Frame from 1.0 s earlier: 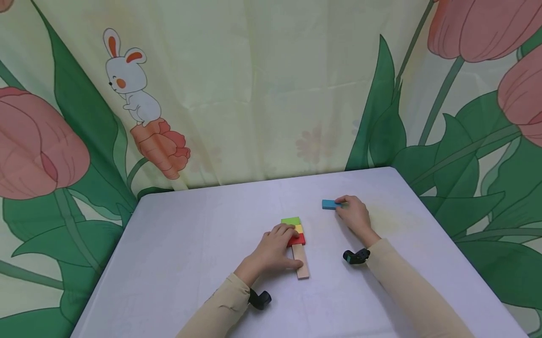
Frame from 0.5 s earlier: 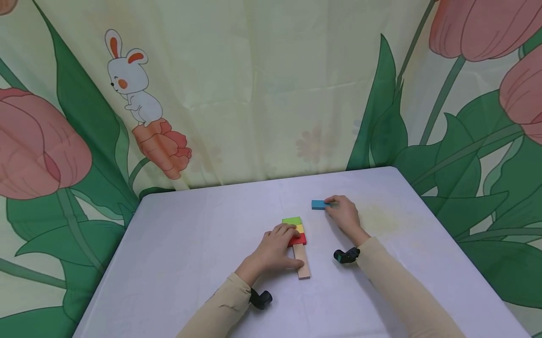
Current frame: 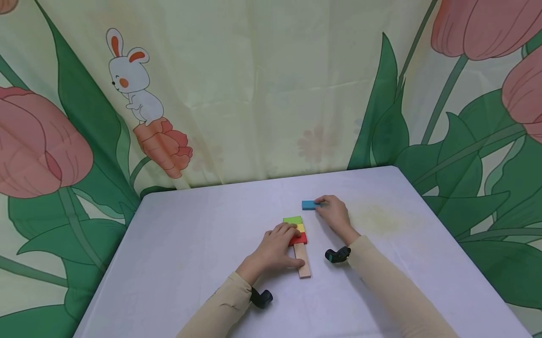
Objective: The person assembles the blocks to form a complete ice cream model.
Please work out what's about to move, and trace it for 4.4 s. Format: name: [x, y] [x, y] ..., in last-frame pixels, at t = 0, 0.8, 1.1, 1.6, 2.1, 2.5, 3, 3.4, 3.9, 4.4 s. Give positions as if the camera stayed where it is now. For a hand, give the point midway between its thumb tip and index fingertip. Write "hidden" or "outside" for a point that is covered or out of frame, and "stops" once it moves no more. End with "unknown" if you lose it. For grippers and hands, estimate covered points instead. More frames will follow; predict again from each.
blue rectangular block: [310, 206] [299, 206] [294, 207] [291, 208] [292, 208] [292, 208] [291, 209] stops
right hand: [320, 206] [308, 207] [305, 208] [302, 209] [305, 200] [309, 202] [307, 204] [306, 206] stops

